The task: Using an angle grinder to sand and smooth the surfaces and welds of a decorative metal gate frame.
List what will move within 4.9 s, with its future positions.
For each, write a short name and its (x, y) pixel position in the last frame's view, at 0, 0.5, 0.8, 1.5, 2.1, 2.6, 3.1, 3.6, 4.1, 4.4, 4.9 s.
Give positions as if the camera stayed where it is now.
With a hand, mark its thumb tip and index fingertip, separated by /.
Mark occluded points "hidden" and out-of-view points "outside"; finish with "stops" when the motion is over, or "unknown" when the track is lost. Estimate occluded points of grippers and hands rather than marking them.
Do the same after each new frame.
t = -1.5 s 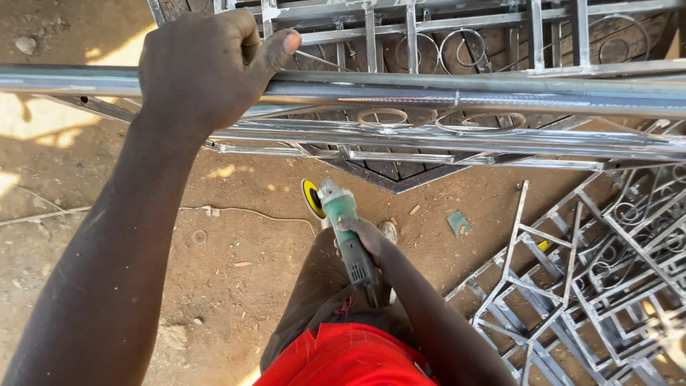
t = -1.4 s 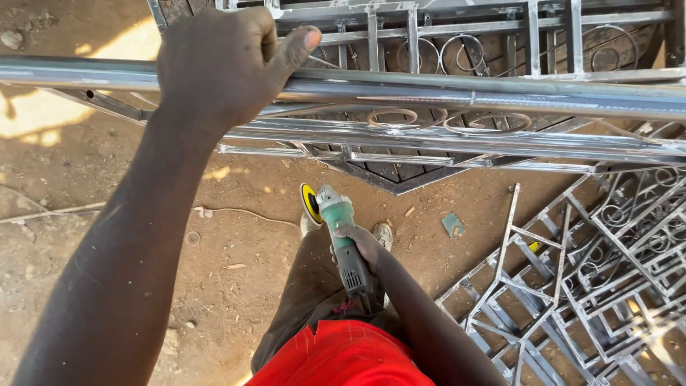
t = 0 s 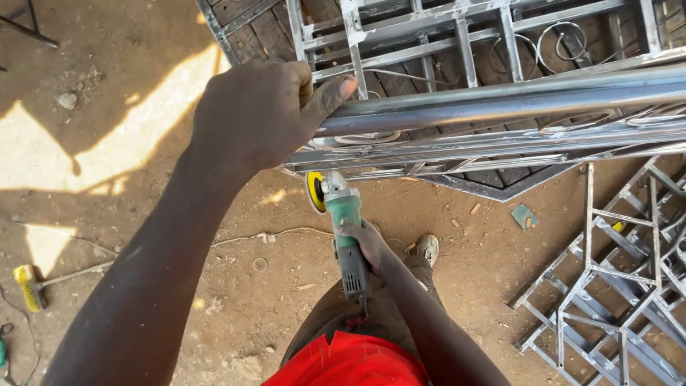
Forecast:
green angle grinder with yellow disc: (345, 225) (347, 225) (357, 244) (333, 243) (375, 278) (555, 340) (654, 358) (679, 366) outside outside outside
decorative metal gate frame with round top rail: (557, 127) (560, 135) (574, 138) (591, 153) (619, 165) (635, 179) (583, 146) (603, 149) (656, 174) (656, 173) (651, 170)
left hand: (352, 83)/(288, 116) (353, 82)/(292, 118) (350, 87)/(293, 117) (397, 150)/(389, 117) (392, 140)/(372, 125) (426, 180)/(399, 153) (281, 179)/(228, 144) (293, 191)/(235, 161) (423, 190)/(421, 156) stops
right hand: (340, 229)/(340, 226) (341, 231)/(342, 231) (354, 255)/(351, 246) (326, 263)/(323, 247) (371, 304)/(366, 279) (541, 362)/(545, 353) (638, 373)/(638, 370) outside/(652, 357) outside outside outside

